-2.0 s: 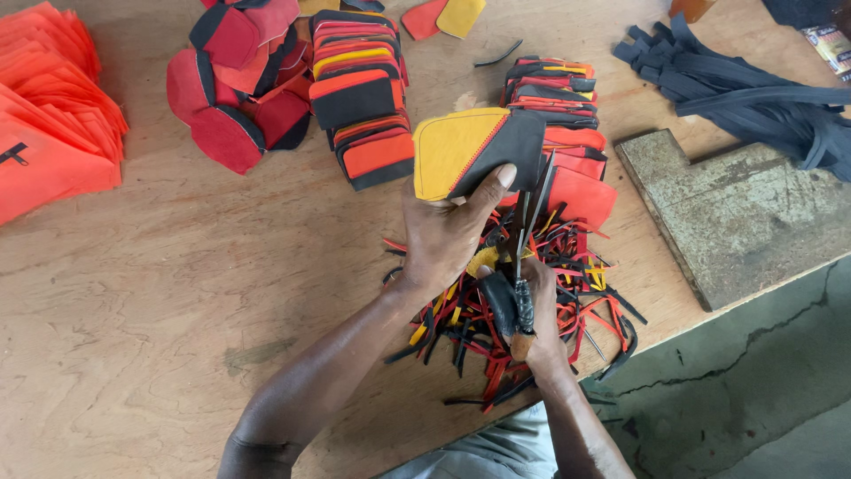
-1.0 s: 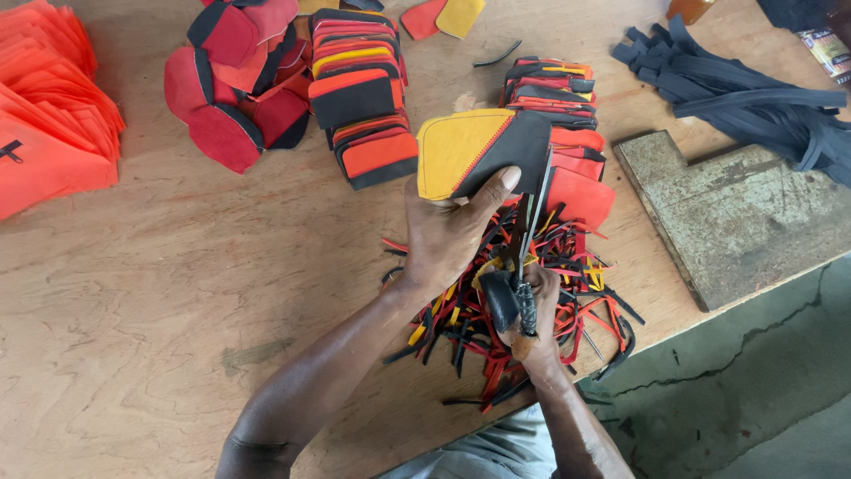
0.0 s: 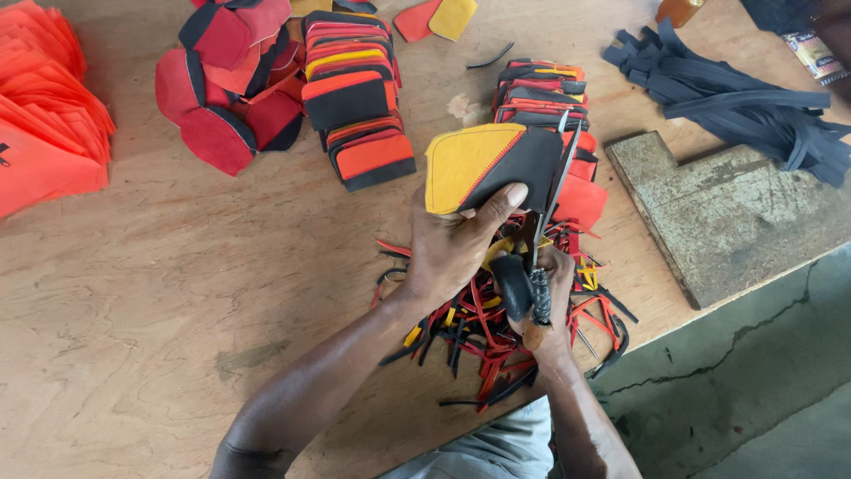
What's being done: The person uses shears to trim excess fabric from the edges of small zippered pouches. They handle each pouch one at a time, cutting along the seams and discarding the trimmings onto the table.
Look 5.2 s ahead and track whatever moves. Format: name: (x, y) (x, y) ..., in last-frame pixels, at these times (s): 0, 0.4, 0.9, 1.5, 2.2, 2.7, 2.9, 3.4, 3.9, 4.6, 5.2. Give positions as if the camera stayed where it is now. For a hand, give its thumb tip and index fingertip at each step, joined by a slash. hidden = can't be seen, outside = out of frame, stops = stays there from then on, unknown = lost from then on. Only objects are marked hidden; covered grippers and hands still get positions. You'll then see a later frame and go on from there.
yellow and black pouch: (493, 166) (488, 166) (491, 176) (495, 167) (505, 165) (515, 141) (514, 141) (509, 149) (498, 170) (502, 183) (502, 201)
large metal shears with wrapped handles: (536, 239) (533, 243) (540, 232) (550, 240) (554, 243) (550, 248) (549, 250) (539, 260) (529, 263) stops
left hand: (518, 188)/(511, 153) (513, 186)/(503, 149) (521, 190)/(516, 155) (518, 184)/(520, 144) (528, 188)/(530, 149) (528, 169)/(517, 100) (528, 166)/(516, 99) (520, 171)/(512, 108) (512, 181)/(505, 127) (515, 191)/(518, 148) (517, 189)/(513, 160)
right hand: (500, 259)/(522, 257) (495, 265)/(502, 270) (499, 241)/(504, 244) (514, 258)/(534, 264) (508, 254)/(514, 251) (510, 265)/(524, 273) (512, 267)/(528, 274) (504, 275)/(514, 288) (493, 284)/(516, 276) (515, 291)/(529, 270) (489, 273)/(493, 275)

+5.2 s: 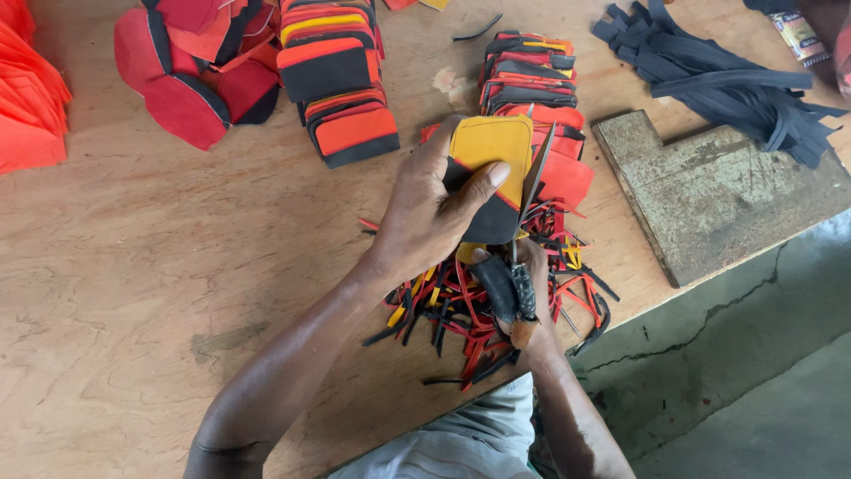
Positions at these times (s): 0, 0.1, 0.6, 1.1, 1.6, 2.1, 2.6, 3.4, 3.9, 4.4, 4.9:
yellow and black pouch: (488, 178) (489, 180) (492, 184) (495, 196) (486, 192) (488, 197) (482, 189) (472, 187) (458, 190) (448, 208) (440, 224)
large metal shears with wrapped handles: (516, 237) (516, 238) (517, 241) (526, 229) (522, 241) (526, 231) (529, 235) (522, 235) (514, 248) (504, 266) (496, 277)
left hand: (504, 165)/(500, 136) (506, 166)/(502, 137) (499, 163)/(506, 142) (507, 175)/(519, 153) (501, 173)/(508, 157) (507, 177)/(514, 160) (508, 175)/(511, 159) (512, 174)/(510, 140) (497, 178)/(457, 158) (489, 205)/(474, 194) (484, 210)/(448, 202)
right hand: (474, 253)/(478, 255) (474, 252)/(480, 263) (486, 271)/(504, 253) (480, 243)/(486, 242) (491, 268)/(526, 249) (483, 242)/(487, 231) (489, 251)/(497, 264) (483, 250)/(489, 264) (490, 274)/(519, 260) (483, 293)/(512, 283) (473, 304)/(503, 292)

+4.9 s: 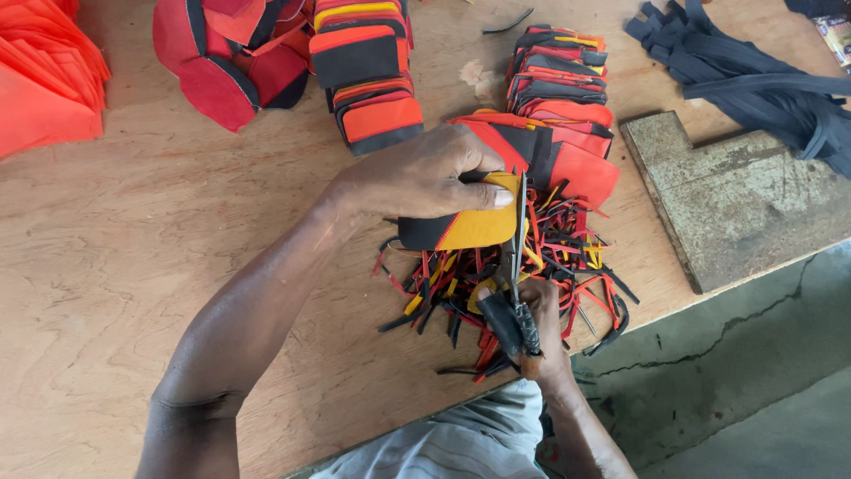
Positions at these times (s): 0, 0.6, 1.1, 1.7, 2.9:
yellow and black pouch: (461, 216) (466, 226) (490, 194) (478, 98) (486, 99)
large metal shears with wrapped handles: (512, 274) (516, 276) (529, 257) (520, 246) (508, 231)
left hand: (507, 204)/(470, 194) (509, 217)/(475, 208) (507, 187)/(500, 159) (470, 121)/(466, 94) (502, 152)/(500, 95)
right hand: (487, 300)/(519, 289) (498, 318)/(524, 292) (493, 281)/(499, 295) (497, 281)/(506, 265) (470, 253)/(482, 253)

